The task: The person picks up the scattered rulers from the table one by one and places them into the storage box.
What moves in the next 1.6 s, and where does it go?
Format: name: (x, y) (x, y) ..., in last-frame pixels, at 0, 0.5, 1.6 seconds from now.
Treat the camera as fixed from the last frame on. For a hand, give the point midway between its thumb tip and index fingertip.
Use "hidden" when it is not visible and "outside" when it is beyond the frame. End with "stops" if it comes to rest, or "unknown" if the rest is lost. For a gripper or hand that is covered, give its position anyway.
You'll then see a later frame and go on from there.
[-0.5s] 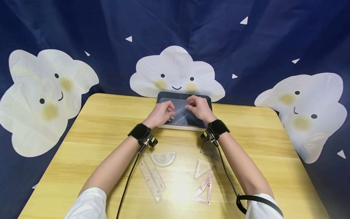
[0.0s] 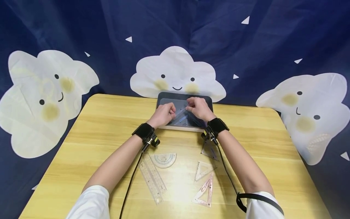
left hand: (175, 114) (175, 117) (181, 109)

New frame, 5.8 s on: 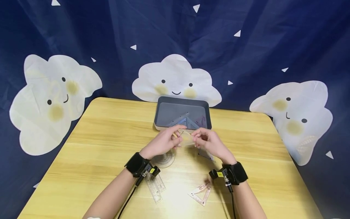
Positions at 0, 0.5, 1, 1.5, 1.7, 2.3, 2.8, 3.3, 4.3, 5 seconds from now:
clear triangle set square: (187, 139) (181, 128) (178, 123) (174, 117) (174, 115) (170, 115) (167, 117) (167, 118) stops
left hand: (184, 133) (178, 128) (175, 120) (173, 116) (172, 115) (170, 116) (168, 117) (167, 119) (165, 114) (163, 132)
right hand: (192, 139) (186, 130) (184, 121) (180, 115) (178, 112) (175, 113) (173, 115) (173, 115) (178, 114) (175, 131)

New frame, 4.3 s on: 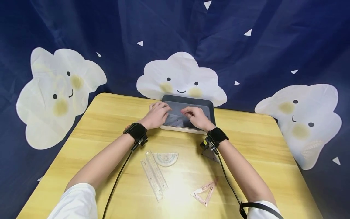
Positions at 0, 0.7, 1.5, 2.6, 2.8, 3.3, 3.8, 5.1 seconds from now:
clear yellowish straight ruler: (156, 172) (156, 172) (156, 172) (155, 164) (155, 164) (159, 156) (175, 145) (182, 139)
left hand: (170, 112) (167, 131) (159, 155) (151, 163) (150, 163) (153, 156) (172, 147) (183, 139)
right hand: (183, 113) (180, 131) (165, 159) (161, 183) (161, 178) (164, 164) (181, 149) (188, 139)

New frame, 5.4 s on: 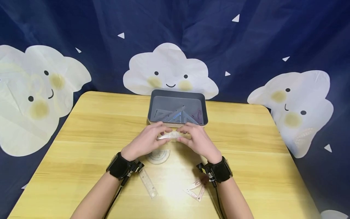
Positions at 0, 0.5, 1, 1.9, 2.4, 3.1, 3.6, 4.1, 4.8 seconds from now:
clear yellowish straight ruler: (172, 136) (171, 135) (172, 129) (172, 115) (171, 110) (168, 102) (168, 101) (166, 104) (164, 110)
left hand: (171, 136) (170, 135) (169, 129) (168, 115) (166, 111) (163, 106) (162, 105) (161, 106) (158, 104)
right hand: (176, 136) (177, 136) (177, 131) (179, 117) (178, 114) (176, 108) (177, 106) (178, 105) (183, 102)

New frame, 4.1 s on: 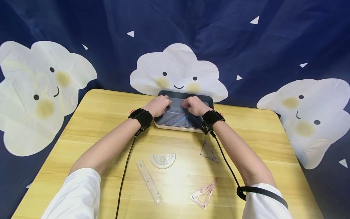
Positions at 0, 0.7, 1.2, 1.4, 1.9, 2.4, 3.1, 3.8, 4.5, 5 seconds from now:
clear semicircular protractor: (163, 161) (163, 161) (163, 161) (163, 161) (163, 161) (164, 161) (163, 162) (163, 162) (164, 161) (169, 150)
left hand: (168, 108) (165, 106) (165, 114) (166, 119) (168, 136) (164, 157) (159, 166) (160, 165) (163, 161) (166, 147)
right hand: (186, 107) (191, 105) (179, 118) (175, 126) (171, 142) (166, 158) (166, 164) (166, 164) (167, 162) (171, 148)

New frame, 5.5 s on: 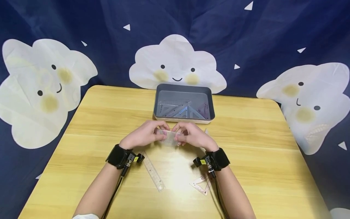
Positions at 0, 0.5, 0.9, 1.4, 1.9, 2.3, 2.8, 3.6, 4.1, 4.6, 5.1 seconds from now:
clear semicircular protractor: (170, 137) (172, 126) (173, 121) (173, 118) (177, 125) (178, 125) (179, 122) (180, 113) (176, 109) (172, 103) (176, 98)
left hand: (167, 135) (168, 117) (172, 119) (169, 117) (174, 120) (176, 124) (175, 122) (176, 115) (173, 110) (168, 103) (170, 98)
right hand: (174, 136) (176, 126) (179, 122) (179, 121) (181, 120) (181, 117) (185, 115) (184, 112) (181, 109) (179, 103) (182, 99)

